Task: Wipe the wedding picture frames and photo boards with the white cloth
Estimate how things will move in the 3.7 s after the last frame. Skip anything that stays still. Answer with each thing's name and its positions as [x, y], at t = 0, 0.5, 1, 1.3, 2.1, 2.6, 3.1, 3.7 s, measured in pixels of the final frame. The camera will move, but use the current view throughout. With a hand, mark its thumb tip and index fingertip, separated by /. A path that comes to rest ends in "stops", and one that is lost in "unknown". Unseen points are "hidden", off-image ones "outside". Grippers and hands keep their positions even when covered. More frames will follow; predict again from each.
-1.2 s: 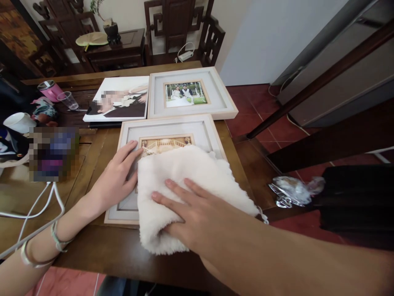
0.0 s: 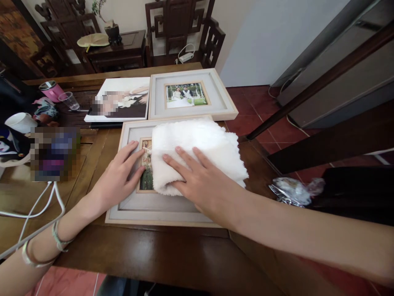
white fluffy cloth: [197, 157] [193, 168] [194, 144] [201, 134] [207, 131] [182, 128] [178, 186] [163, 125]
left hand: [143, 168]/[146, 151] [144, 168]/[146, 151] [144, 168]/[146, 151] [143, 167]/[146, 151] [142, 167]/[145, 151] [133, 160]/[137, 138] [134, 159]/[130, 132] [131, 157]/[130, 132]
right hand: [187, 192]/[172, 184] [189, 208]/[166, 195] [194, 173]/[172, 169] [206, 162]/[182, 160] [212, 161]/[185, 156] [187, 154]/[154, 146] [195, 233]/[165, 224] [170, 154]/[153, 152]

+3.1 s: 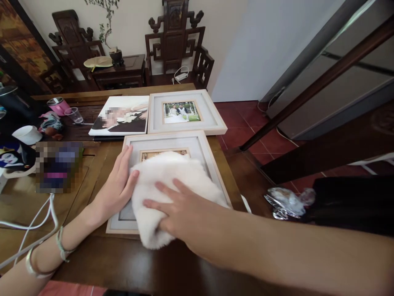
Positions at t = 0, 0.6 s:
white fluffy cloth: [175, 196] [162, 140]
right hand: [192, 240]/[164, 232] [168, 166]/[153, 164]

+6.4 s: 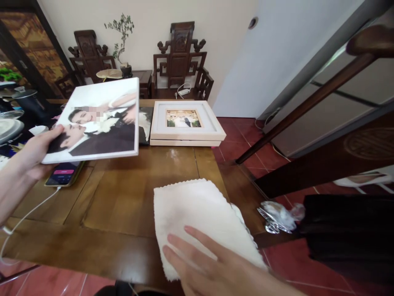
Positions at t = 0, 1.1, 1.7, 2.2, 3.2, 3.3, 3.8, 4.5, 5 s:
white fluffy cloth: [200, 228] [227, 162] [200, 181] [197, 189] [195, 214] [194, 206] [189, 160] [193, 160] [199, 211]
white photo board with close-up of couple: [100, 120] [156, 200] [160, 196] [161, 181] [164, 179] [164, 179] [166, 179] stops
left hand: [76, 132]/[72, 131] [132, 172]/[123, 177] [142, 176]/[137, 168] [147, 159]/[140, 148] [147, 175]/[146, 157] stops
right hand: [188, 293]/[180, 285] [250, 171]/[240, 182] [199, 197]/[198, 202] [195, 215]/[178, 213] [193, 235]/[181, 246] [196, 228]/[179, 236] [189, 178]/[177, 177] [193, 176]/[180, 175] [191, 239]/[188, 244]

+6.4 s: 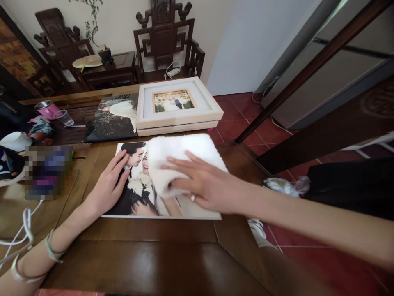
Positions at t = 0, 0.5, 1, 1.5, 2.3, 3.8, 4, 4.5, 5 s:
white fluffy cloth: [185, 163] [199, 196] [180, 155] [170, 211] [169, 207] [133, 148] [139, 144] [196, 145] [187, 172]
left hand: [130, 171]/[131, 155] [129, 171]/[131, 155] [129, 171]/[131, 155] [128, 171]/[132, 154] [128, 174]/[132, 155] [134, 176]/[138, 163] [135, 176]/[138, 162] [135, 174]/[135, 156] [134, 174]/[135, 156]
right hand: [188, 189]/[171, 190] [197, 227]/[187, 234] [181, 179]/[163, 177] [170, 249]/[153, 247] [168, 248]/[148, 241] [123, 158]/[119, 162] [132, 157]/[129, 161] [197, 164]/[191, 168] [196, 197]/[177, 202]

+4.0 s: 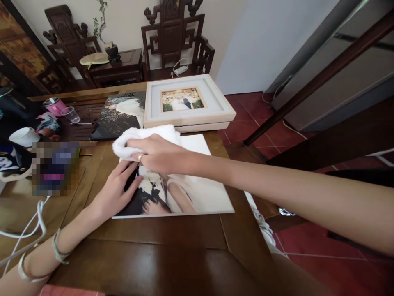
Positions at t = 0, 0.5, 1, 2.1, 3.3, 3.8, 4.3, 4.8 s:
white fluffy cloth: [148, 144] [208, 147] [198, 175] [208, 155] [211, 171] [205, 181] [203, 163] [203, 190]
right hand: [140, 158]/[138, 161] [209, 167]/[202, 171] [207, 202]/[187, 206] [212, 173]/[200, 176] [210, 192]/[198, 196] [210, 209]/[200, 214] [201, 185]/[186, 184] [206, 223]/[186, 224]

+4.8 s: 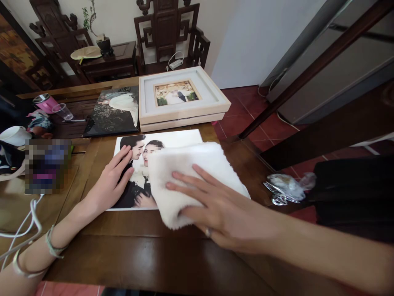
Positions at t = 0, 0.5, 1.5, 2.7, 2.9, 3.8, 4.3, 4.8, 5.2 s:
white fluffy cloth: [195, 183] [187, 149] [182, 167] [179, 177] [175, 198] [177, 175] [184, 167] [189, 179] [182, 169]
right hand: [198, 214]/[178, 216] [185, 172]/[170, 171] [185, 198]/[165, 197] [176, 210]/[160, 208] [176, 237]/[159, 237] [175, 210]/[159, 206] [192, 200]/[172, 202] [189, 212]/[174, 215] [183, 204]/[166, 202]

